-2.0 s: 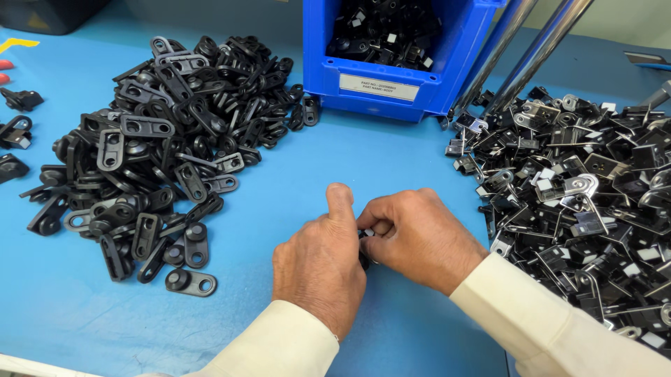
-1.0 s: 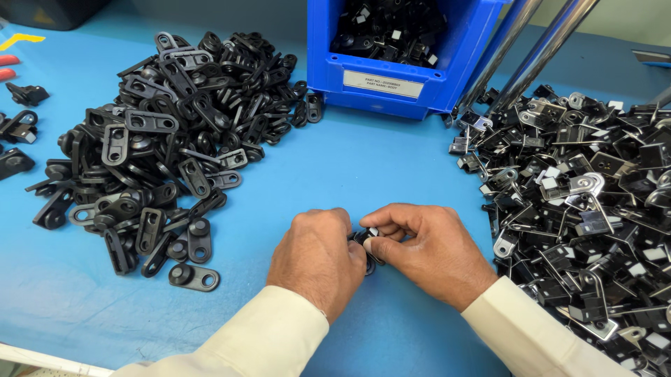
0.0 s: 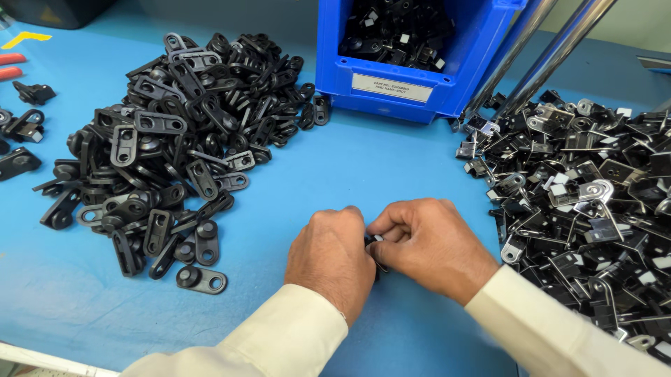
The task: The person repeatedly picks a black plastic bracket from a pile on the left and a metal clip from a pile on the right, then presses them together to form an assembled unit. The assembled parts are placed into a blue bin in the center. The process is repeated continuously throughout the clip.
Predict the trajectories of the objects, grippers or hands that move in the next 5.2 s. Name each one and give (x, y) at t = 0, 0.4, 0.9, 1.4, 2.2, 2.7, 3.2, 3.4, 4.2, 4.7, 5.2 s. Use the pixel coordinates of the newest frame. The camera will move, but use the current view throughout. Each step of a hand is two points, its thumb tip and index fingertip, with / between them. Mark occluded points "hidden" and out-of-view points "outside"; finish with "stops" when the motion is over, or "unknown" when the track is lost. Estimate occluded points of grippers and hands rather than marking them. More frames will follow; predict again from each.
black plastic bracket: (373, 254) (366, 254) (363, 238) (368, 239) (369, 252) (355, 239) (367, 240) (369, 238) (369, 225) (394, 241) (390, 241)
metal clip with white pad: (375, 241) (373, 241) (371, 239) (373, 239) (367, 247) (356, 239) (369, 238) (368, 237) (364, 226) (396, 243) (398, 247)
left hand: (362, 251)/(353, 245) (354, 251)/(347, 247) (369, 249)/(346, 223) (359, 264)/(348, 228) (381, 261)/(375, 229) (364, 249)/(362, 222) (375, 248)/(369, 222) (378, 247)/(368, 220) (378, 226)/(357, 211) (391, 234)/(393, 240) (398, 248)/(385, 234)
right hand: (370, 247)/(371, 237) (364, 240)/(371, 238) (376, 234)/(375, 232) (377, 230)/(378, 227) (380, 239)/(384, 256) (377, 253)/(372, 237) (387, 246)/(379, 256) (392, 246)/(387, 250) (390, 248)/(381, 242) (419, 237)/(410, 251) (415, 247)/(405, 252)

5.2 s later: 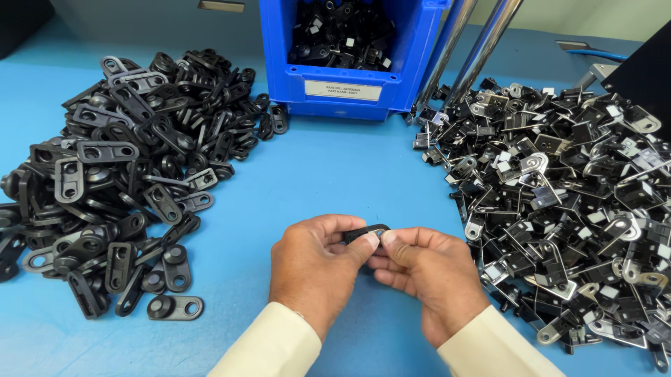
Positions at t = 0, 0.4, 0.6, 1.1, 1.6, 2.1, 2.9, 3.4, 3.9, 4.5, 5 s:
metal clip with white pad: (372, 238) (365, 225) (366, 232) (369, 223) (345, 228) hidden hidden hidden hidden hidden hidden
black plastic bracket: (175, 308) (175, 308) (175, 308) (175, 308) (175, 308) (175, 308) (175, 308) (191, 292) (314, 254) (330, 272) (336, 267)
metal clip with white pad: hidden hidden hidden hidden hidden hidden hidden (439, 157) (415, 189) (408, 198) (353, 260)
black plastic bracket: (176, 268) (176, 268) (176, 268) (176, 268) (176, 268) (176, 268) (176, 268) (179, 252) hidden hidden hidden
left hand: (371, 238)/(358, 227) (353, 217)/(357, 228) (368, 228)/(357, 227) (364, 245)/(355, 209) (309, 242)/(307, 211) unknown
right hand: (388, 235)/(380, 242) (387, 227)/(382, 246) (376, 238)/(372, 250) (389, 226)/(379, 229) (365, 211)/(356, 203) (343, 255)/(332, 248) (348, 260)/(338, 254) (435, 158)/(445, 135) (401, 201)/(405, 178) (397, 210)/(402, 181) (353, 276)/(354, 245)

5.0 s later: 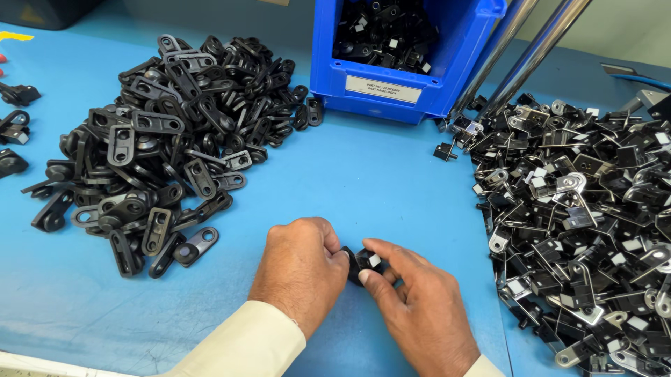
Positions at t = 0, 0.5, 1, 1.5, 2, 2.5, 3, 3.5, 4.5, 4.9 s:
black plastic bracket: (352, 265) (359, 265) (354, 270) (354, 261) (345, 257) (339, 259) (332, 254) (346, 262) (341, 255) (342, 251)
metal clip with white pad: (368, 261) (370, 257) (363, 267) (363, 253) (358, 257) (350, 260) (347, 251) (344, 257) (342, 252) (344, 251)
left hand: (343, 251)/(335, 261) (342, 252)/(344, 266) (334, 251)/(340, 262) (346, 262)/(340, 263) (354, 272)/(335, 240) (331, 266)/(326, 250) (336, 268)/(334, 243) (349, 270)/(350, 241) (338, 271)/(343, 231) (348, 260)/(342, 233)
right hand: (367, 277)/(371, 246) (368, 267)/(375, 239) (366, 279)/(357, 248) (359, 261)/(364, 245) (361, 251)/(359, 251) (353, 251)/(355, 248) (343, 252)/(348, 240) (360, 250)/(359, 265) (358, 274)/(350, 288) (369, 260)/(359, 272)

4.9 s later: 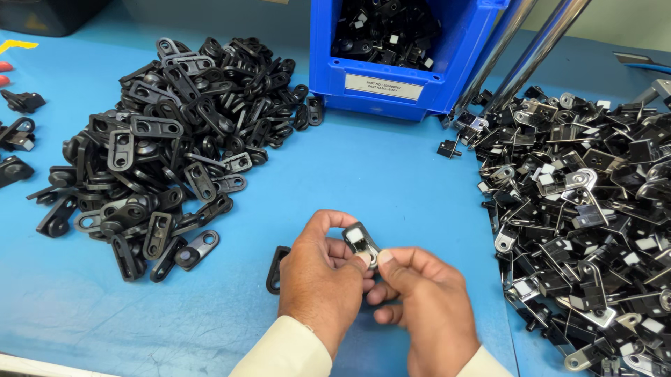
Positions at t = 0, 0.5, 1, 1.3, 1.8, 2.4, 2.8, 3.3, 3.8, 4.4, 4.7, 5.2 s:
black plastic bracket: (361, 244) (368, 243) (389, 243) (381, 244) (383, 243) (393, 243) (397, 244) (402, 234) (399, 238) (397, 235) (411, 237) (401, 240)
metal clip with white pad: (361, 244) (363, 244) (391, 244) (390, 245) (391, 246) (395, 243) (401, 239) (402, 233) (399, 237) (396, 232) (411, 235) (407, 237)
left hand: (365, 253)/(358, 227) (377, 247)/(353, 231) (382, 235)/(385, 243) (389, 245)/(372, 232) (393, 246)/(379, 241) (395, 237)/(382, 244) (408, 262)/(395, 232) (386, 233)/(389, 237) (408, 251)/(400, 248) (404, 236)/(397, 244) (415, 250)/(411, 243) (397, 251)/(392, 230)
right hand: (385, 252)/(374, 264) (391, 247)/(382, 256) (404, 242)/(392, 262) (403, 248)/(391, 260) (406, 239)/(405, 253) (426, 231)/(408, 236) (424, 234)/(415, 238) (410, 243)/(409, 240) (417, 255)/(425, 228) (421, 248)/(413, 259) (428, 229)/(413, 224) (426, 236)/(412, 237)

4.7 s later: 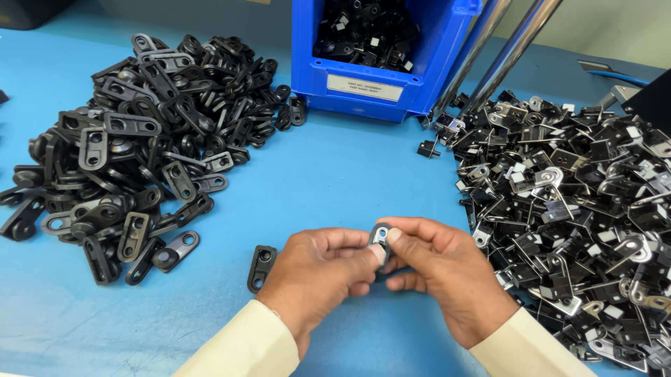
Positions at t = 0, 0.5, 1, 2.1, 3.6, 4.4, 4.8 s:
black plastic bracket: (261, 268) (261, 268) (265, 263) (342, 262) (348, 275) (347, 281) (343, 282)
metal clip with white pad: (428, 150) (428, 150) (428, 150) (364, 230) (349, 267) (352, 272) (352, 272)
left hand: (382, 255)/(380, 248) (363, 257)/(360, 235) (264, 268)/(259, 237) (329, 249)/(318, 254) (331, 269)/(330, 264) (342, 277)/(338, 255) (344, 285)/(337, 257)
right hand: (396, 233)/(383, 228) (395, 240)/(382, 242) (433, 156)/(431, 144) (372, 242)/(366, 231) (353, 280)/(355, 250) (349, 265)/(350, 249) (351, 263)/(350, 254)

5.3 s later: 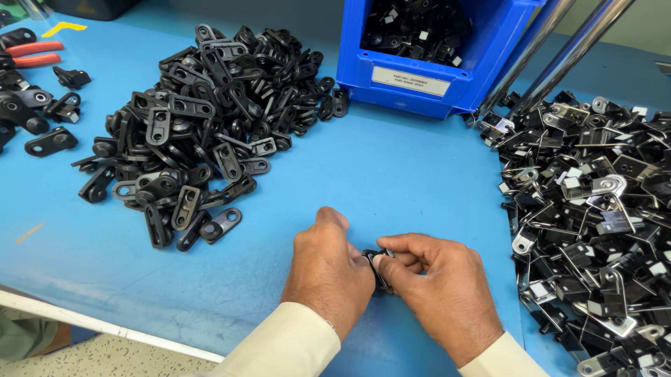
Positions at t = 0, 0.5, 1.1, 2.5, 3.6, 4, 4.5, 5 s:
black plastic bracket: (374, 270) (373, 260) (368, 244) (370, 235) (373, 235) (375, 242) (389, 237) (385, 238)
metal clip with white pad: (382, 262) (379, 255) (378, 245) (368, 232) (370, 235) (375, 243) (391, 237) (393, 240)
left hand: (354, 257)/(344, 227) (362, 268)/(346, 241) (377, 259)/(364, 232) (374, 244)/(370, 220) (384, 237)/(364, 222) (395, 255)/(378, 225) (389, 230)/(391, 238) (392, 236)/(390, 235)
right hand: (377, 259)/(383, 240) (375, 254)/(383, 246) (372, 245)/(378, 237) (388, 255)/(378, 254) (398, 242)/(388, 249) (400, 240)/(394, 251) (417, 232)/(405, 233) (409, 243)/(399, 248)

